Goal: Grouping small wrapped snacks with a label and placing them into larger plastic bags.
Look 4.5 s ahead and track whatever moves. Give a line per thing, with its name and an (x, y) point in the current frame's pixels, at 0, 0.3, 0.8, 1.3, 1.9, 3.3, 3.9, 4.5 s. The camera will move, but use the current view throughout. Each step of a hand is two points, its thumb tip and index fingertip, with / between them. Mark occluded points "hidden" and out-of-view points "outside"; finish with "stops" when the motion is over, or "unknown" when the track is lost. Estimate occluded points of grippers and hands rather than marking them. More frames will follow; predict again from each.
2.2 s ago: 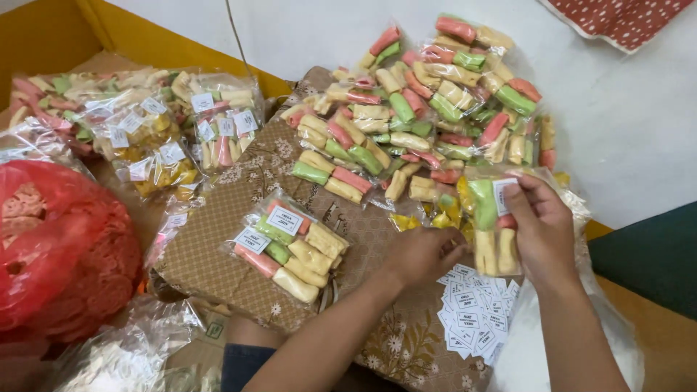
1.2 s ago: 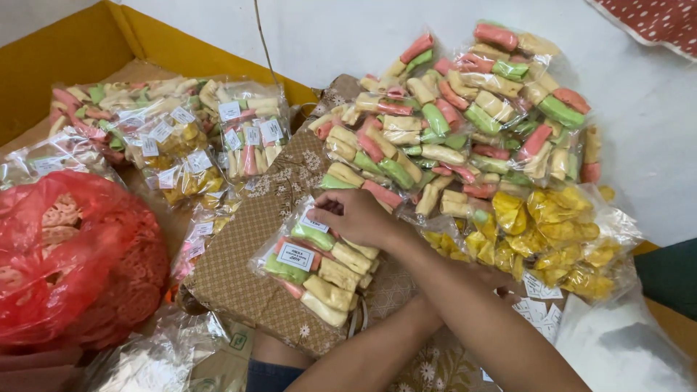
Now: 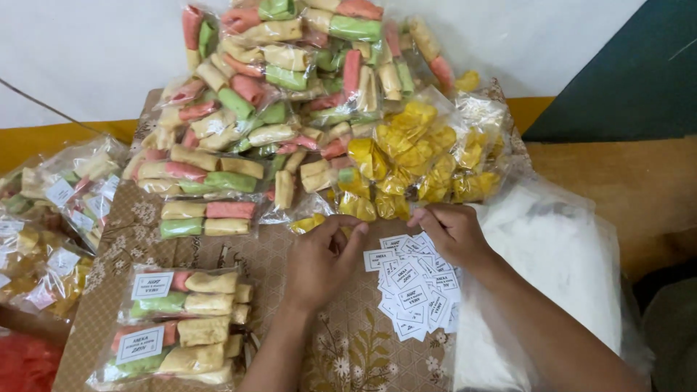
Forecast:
packet of colored snack rolls: (216, 172) (216, 172) (216, 172) (216, 172) (216, 172) (216, 172) (249, 173) (273, 185)
left hand: (364, 232)/(360, 227) (368, 235)/(366, 235) (384, 250)/(380, 244) (370, 238)/(369, 234) (372, 242)/(368, 238) (236, 198)/(224, 192) (257, 209)/(249, 190) (275, 205)/(248, 189)
right hand: (418, 207)/(409, 223) (419, 203)/(410, 219) (407, 208)/(407, 227) (408, 209)/(404, 226) (411, 212)/(405, 227) (409, 209)/(405, 226) (377, 227)/(375, 219) (290, 199)/(272, 179)

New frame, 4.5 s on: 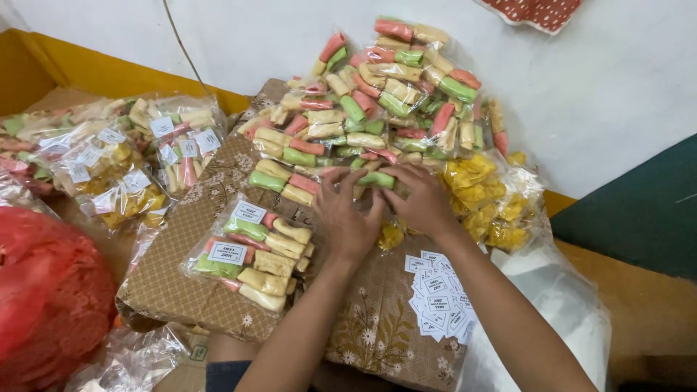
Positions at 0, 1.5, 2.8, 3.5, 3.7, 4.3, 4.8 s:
packet of colored snack rolls: (365, 180) (382, 271) (365, 279) stops
packet of colored snack rolls: (286, 147) (293, 149) (423, 274) (425, 271) (422, 272) (448, 267) (428, 263)
packet of colored snack rolls: (283, 183) (283, 183) (285, 185) (288, 167) (342, 195) (376, 258) (369, 253)
left hand: (374, 191)/(364, 171) (403, 286)/(388, 253) (364, 212)/(360, 173) (336, 190)/(341, 179) (389, 231)/(404, 220) (396, 298)/(397, 258) (376, 307)/(388, 293)
right hand: (384, 192)/(379, 172) (306, 173)/(302, 149) (421, 299)/(429, 258) (427, 291)/(432, 260) (426, 289)/(431, 261) (446, 284)/(449, 251) (432, 277)/(432, 250)

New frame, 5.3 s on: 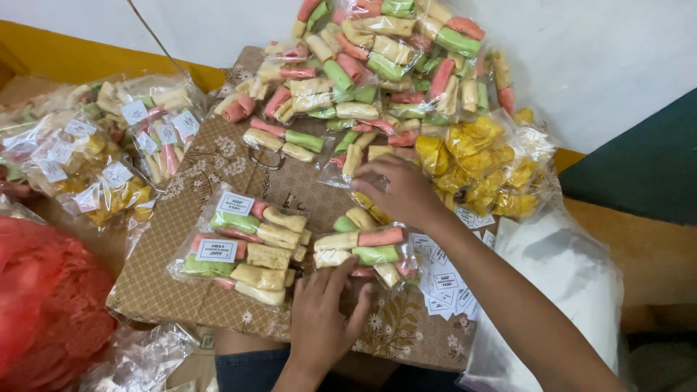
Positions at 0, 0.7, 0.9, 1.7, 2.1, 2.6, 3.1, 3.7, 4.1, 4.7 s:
packet of colored snack rolls: (359, 248) (359, 248) (359, 248) (359, 248) (359, 248) (359, 248) (359, 248) (383, 273) (379, 290) (379, 297)
packet of colored snack rolls: (352, 156) (363, 159) (379, 185) (355, 240) (359, 240) (361, 241) (370, 245) (386, 205) (393, 202) (380, 173)
small packet of yellow chips: (370, 205) (370, 205) (370, 205) (376, 199) (410, 170) (500, 119) (509, 118) stops
left hand: (367, 290)/(355, 260) (364, 290)/(354, 262) (364, 289)/(356, 266) (371, 282)/(371, 249) (369, 282)/(370, 251) (369, 281)/(371, 253) (364, 277)/(367, 253) (379, 230)/(375, 201) (401, 232)/(391, 201) (394, 284)/(395, 269)
right hand: (354, 185)/(355, 178) (366, 169)/(357, 155) (402, 201)/(383, 183) (417, 218)/(387, 184) (444, 177)/(435, 161) (525, 113)/(515, 112) (462, 194)/(454, 183) (424, 304)/(412, 292) (426, 331)/(426, 307) (458, 263)/(464, 238)

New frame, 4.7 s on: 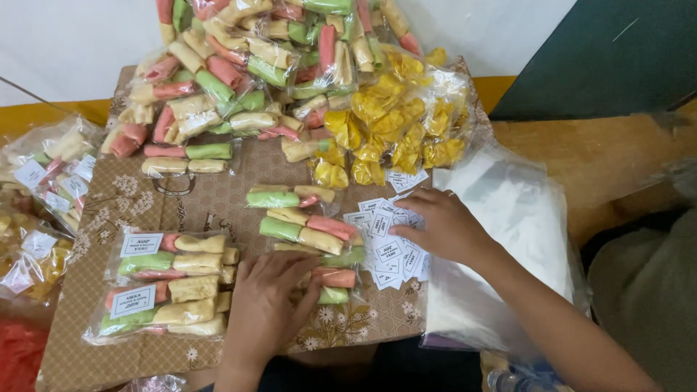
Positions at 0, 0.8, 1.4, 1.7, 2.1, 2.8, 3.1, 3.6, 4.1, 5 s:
packet of colored snack rolls: (309, 231) (328, 216) (325, 184) (308, 181) (304, 187) (305, 185) (307, 186) (312, 184) stops
left hand: (320, 278)/(317, 263) (333, 229)/(329, 206) (337, 203)/(320, 169) (324, 193)/(310, 177) (316, 197)/(305, 176) (310, 196)/(292, 163) (307, 204)/(285, 163) (312, 204)/(284, 161) (312, 209)/(288, 165) (315, 208)/(292, 171)
right hand: (392, 232)/(394, 205) (371, 222)/(365, 194) (348, 175)/(345, 157) (323, 166)/(314, 158) (328, 165)/(321, 156) (347, 150)/(330, 128) (355, 125)/(338, 110) (351, 138)/(346, 104) (345, 157)/(339, 103) (347, 163)/(344, 151)

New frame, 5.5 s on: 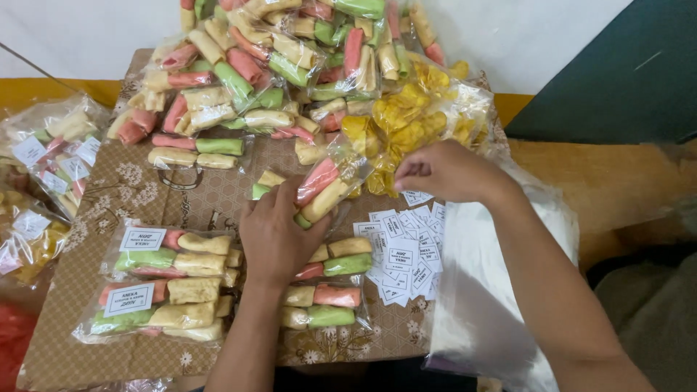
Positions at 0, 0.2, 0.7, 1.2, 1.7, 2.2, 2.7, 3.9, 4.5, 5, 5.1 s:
packet of colored snack rolls: (325, 191) (325, 192) (329, 193) (335, 195) (335, 198) (335, 199) (333, 195) (301, 221) (320, 232) (322, 231) (315, 227)
white printed paper label: hidden hidden (394, 221) (425, 151) (383, 171) (357, 182) (350, 192) (308, 191) (326, 205) (327, 200) (321, 197)
left hand: (328, 215)/(303, 181) (329, 215)/(304, 182) (335, 221)/(309, 182) (336, 224)/(313, 184) (339, 228)/(316, 186) (340, 227)/(315, 188) (338, 224)/(312, 185) (271, 167)/(273, 171) (290, 197)/(283, 170) (291, 194)/(287, 191) (290, 186)/(282, 182)
right hand: (396, 185)/(398, 182) (392, 236)/(383, 205) (392, 237)/(383, 199) (432, 157)/(429, 138) (414, 148)/(394, 148) (371, 180)/(366, 174) (370, 171)/(368, 157) (309, 165)/(317, 155) (335, 177)/(334, 157) (335, 166)/(335, 163) (331, 166)/(326, 164)

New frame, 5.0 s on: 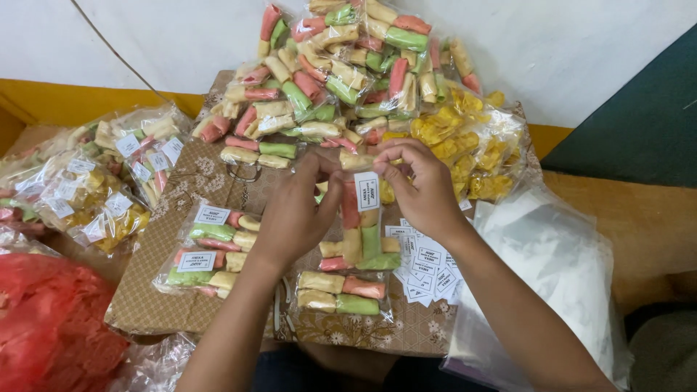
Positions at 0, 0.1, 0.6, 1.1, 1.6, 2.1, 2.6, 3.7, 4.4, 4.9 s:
packet of colored snack rolls: (360, 216) (355, 212) (342, 225) (321, 196) (278, 199) (284, 207) stops
white printed paper label: (367, 191) (362, 188) (339, 191) (302, 167) (256, 174) (262, 189) stops
large clear plastic bag: (536, 278) (536, 278) (536, 278) (536, 278) (536, 278) (536, 278) (547, 288) (613, 271) (536, 255) (492, 222)
left hand: (340, 179)/(336, 178) (339, 174)/(333, 171) (329, 184)/(318, 164) (286, 165)/(278, 165) (247, 172)/(224, 166) (259, 184)/(239, 167) (408, 250)/(407, 232) (477, 256)/(464, 235) (499, 204)/(499, 212) (463, 172)/(460, 190)
right hand: (377, 160)/(377, 159) (374, 160)/(369, 160) (335, 184)/(337, 167) (371, 184)/(368, 175) (419, 239)/(412, 232) (575, 277)/(605, 275) (605, 294)/(644, 276) (681, 298)/(673, 289) (563, 301)/(562, 298) (520, 312)/(531, 284)

